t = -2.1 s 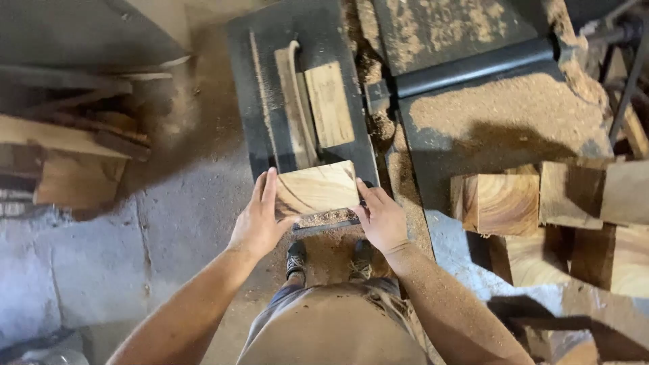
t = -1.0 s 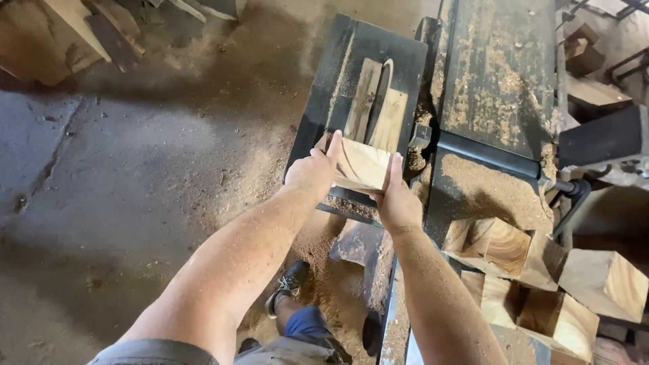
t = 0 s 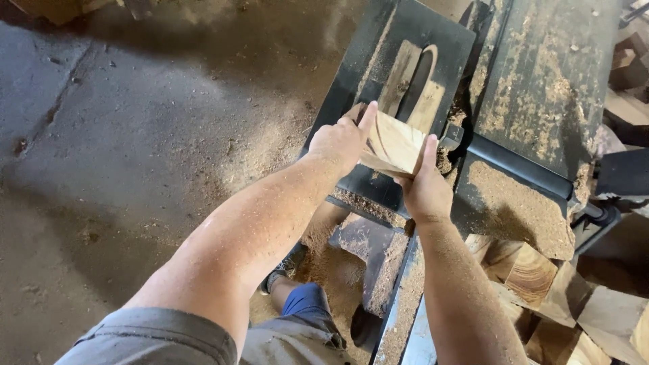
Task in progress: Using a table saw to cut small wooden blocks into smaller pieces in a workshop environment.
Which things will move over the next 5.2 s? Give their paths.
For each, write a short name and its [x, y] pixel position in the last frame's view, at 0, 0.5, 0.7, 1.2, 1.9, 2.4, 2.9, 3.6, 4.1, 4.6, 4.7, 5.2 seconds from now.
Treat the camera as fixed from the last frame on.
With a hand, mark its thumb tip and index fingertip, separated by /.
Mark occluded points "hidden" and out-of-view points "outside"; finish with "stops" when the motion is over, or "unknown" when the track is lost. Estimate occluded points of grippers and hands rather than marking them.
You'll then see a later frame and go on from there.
pale wooden block with dark grain: [391, 144] [394, 136] [398, 132] [402, 117] [402, 79] [373, 102] [330, 137] [344, 143] [347, 172] [380, 191] [385, 189] [396, 186]
pale wooden cube: hidden hidden hidden hidden [432, 96] [436, 140] [418, 166] [473, 309] stops
left hand: [348, 146]/[374, 104] [352, 133]/[379, 93] [354, 129]/[380, 90] [360, 117]/[385, 77] [387, 85]/[395, 50] [348, 118]/[363, 70] [302, 150]/[340, 102] [317, 157]/[347, 110] [332, 196]/[342, 149] [364, 206]/[365, 160] [372, 204]/[372, 158] [375, 201]/[376, 161]
right hand: [398, 177]/[435, 137] [400, 171]/[438, 129] [402, 167]/[439, 124] [407, 152]/[445, 110] [419, 120]/[454, 76] [417, 149]/[473, 134] [394, 177]/[445, 170] [460, 313]/[489, 315] [386, 245]/[422, 230] [379, 216]/[412, 195] [382, 217]/[411, 197] [397, 213]/[421, 192]

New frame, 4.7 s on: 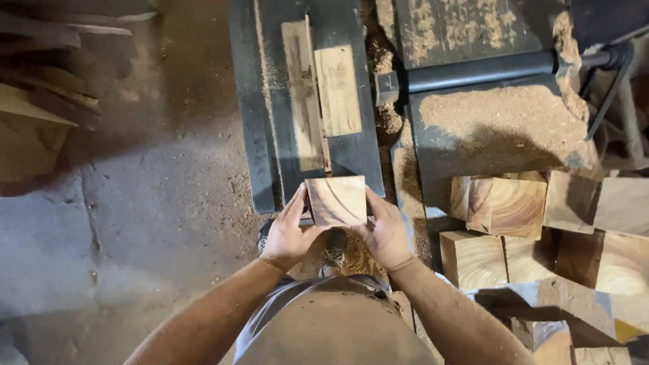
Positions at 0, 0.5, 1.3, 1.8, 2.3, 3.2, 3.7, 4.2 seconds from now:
pale wooden block with dark grain: [336, 201] [343, 192] [340, 183] [341, 183] [335, 188] [328, 175] [324, 167] [325, 159]
left hand: [328, 226]/[305, 183] [330, 219]/[312, 181] [328, 210]/[310, 175] [327, 210]/[308, 175] [321, 214]/[305, 181] [321, 199]/[303, 172] [319, 193]/[299, 164] [318, 185]/[299, 155]
right hand: [349, 225]/[367, 191] [359, 217]/[373, 181] [357, 208]/[371, 172] [351, 209]/[379, 164] [357, 215]/[357, 167] [343, 202]/[352, 153] [337, 193]/[348, 143] [336, 185]/[345, 136]

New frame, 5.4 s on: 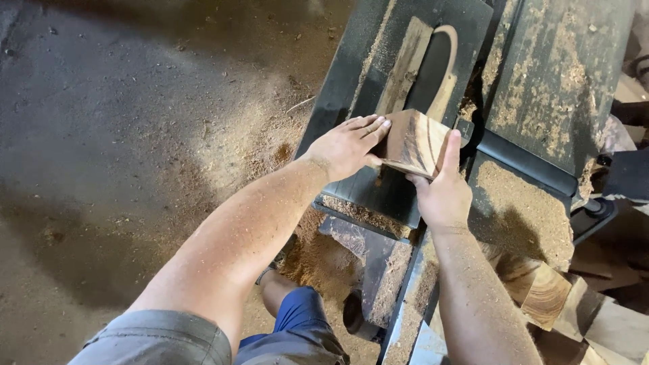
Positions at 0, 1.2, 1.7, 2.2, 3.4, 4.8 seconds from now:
pale wooden block with dark grain: [416, 143] [424, 128] [431, 115] [445, 104] [410, 186] [521, 342]
thin brown wood slice: hidden hidden hidden [413, 88] [335, 134] outside
left hand: [385, 168]/[389, 125] [389, 152]/[393, 108] [393, 134]/[398, 93] [391, 116]/[400, 63] [317, 167]/[341, 111] outside
right hand: [409, 173]/[459, 132] [413, 160]/[462, 113] [427, 145]/[468, 99] [436, 123]/[477, 68] [413, 197]/[462, 185] outside

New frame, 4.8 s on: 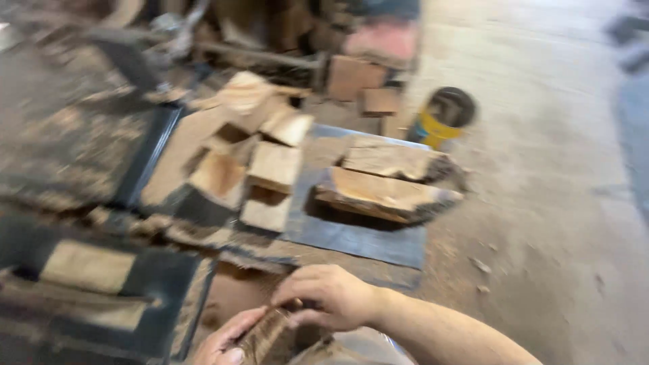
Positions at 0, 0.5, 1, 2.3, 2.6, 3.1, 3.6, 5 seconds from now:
thin brown wood slice: [268, 337] [470, 316] [518, 161] hidden hidden hidden hidden hidden
long wood slab with bark edge: [383, 198] [383, 198] [383, 198] [370, 205] [373, 211] [368, 258] [346, 301] outside
left hand: [245, 346]/[265, 313] [376, 306]/[376, 293] [395, 281]/[383, 277] outside outside/[357, 356] [404, 257]/[371, 268] outside/[326, 362] outside
right hand: [291, 330]/[272, 303] [483, 320]/[476, 320] [531, 167]/[531, 171] [425, 254]/[428, 225] [428, 261]/[420, 225] [440, 290]/[418, 260] [412, 309]/[391, 309] outside

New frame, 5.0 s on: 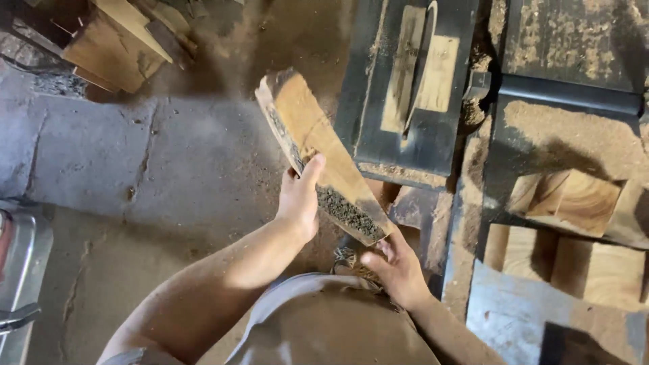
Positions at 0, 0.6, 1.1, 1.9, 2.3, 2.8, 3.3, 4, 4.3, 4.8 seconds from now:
long wood slab with bark edge: [322, 157] [383, 161] [393, 160] [365, 143] [369, 141] [364, 139] [363, 135] [366, 127] [368, 120] [372, 115]
left hand: [323, 160]/[312, 163] [383, 155]/[363, 140] [353, 149]/[384, 107] [344, 145]/[355, 103] [348, 146]/[357, 102] [371, 153]/[379, 105] [367, 155]/[378, 109] [364, 153]/[376, 112] [364, 153]/[374, 109] [364, 144]/[374, 100]
right hand: [364, 254]/[371, 212] [437, 207]/[429, 213] [455, 202]/[447, 211] [419, 164]/[430, 135] [423, 160]/[435, 132] [421, 166]/[435, 130] [416, 168]/[433, 134] [415, 166]/[430, 132] [416, 161]/[430, 127] [413, 155]/[429, 118]

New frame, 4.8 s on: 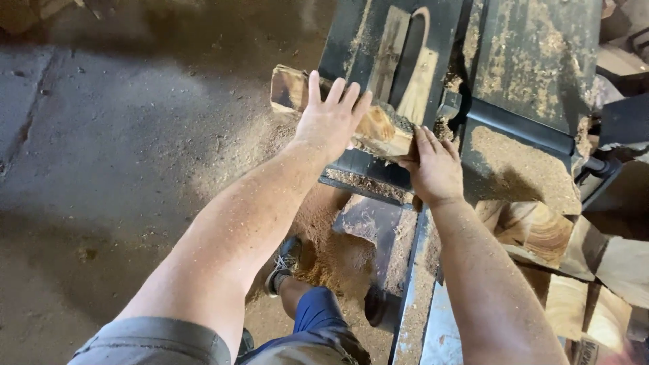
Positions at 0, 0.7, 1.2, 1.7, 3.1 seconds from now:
long wood slab with bark edge: [345, 114] [345, 104] [348, 97] [348, 93] [352, 74]
left hand: [347, 146]/[367, 96] [331, 130]/[369, 79] [334, 125]/[370, 73] [339, 118]/[371, 69] [372, 71]/[377, 53]
right hand: [395, 165]/[416, 127] [401, 148]/[418, 118] [403, 143]/[420, 113] [405, 138]/[421, 108] [409, 126]/[428, 92]

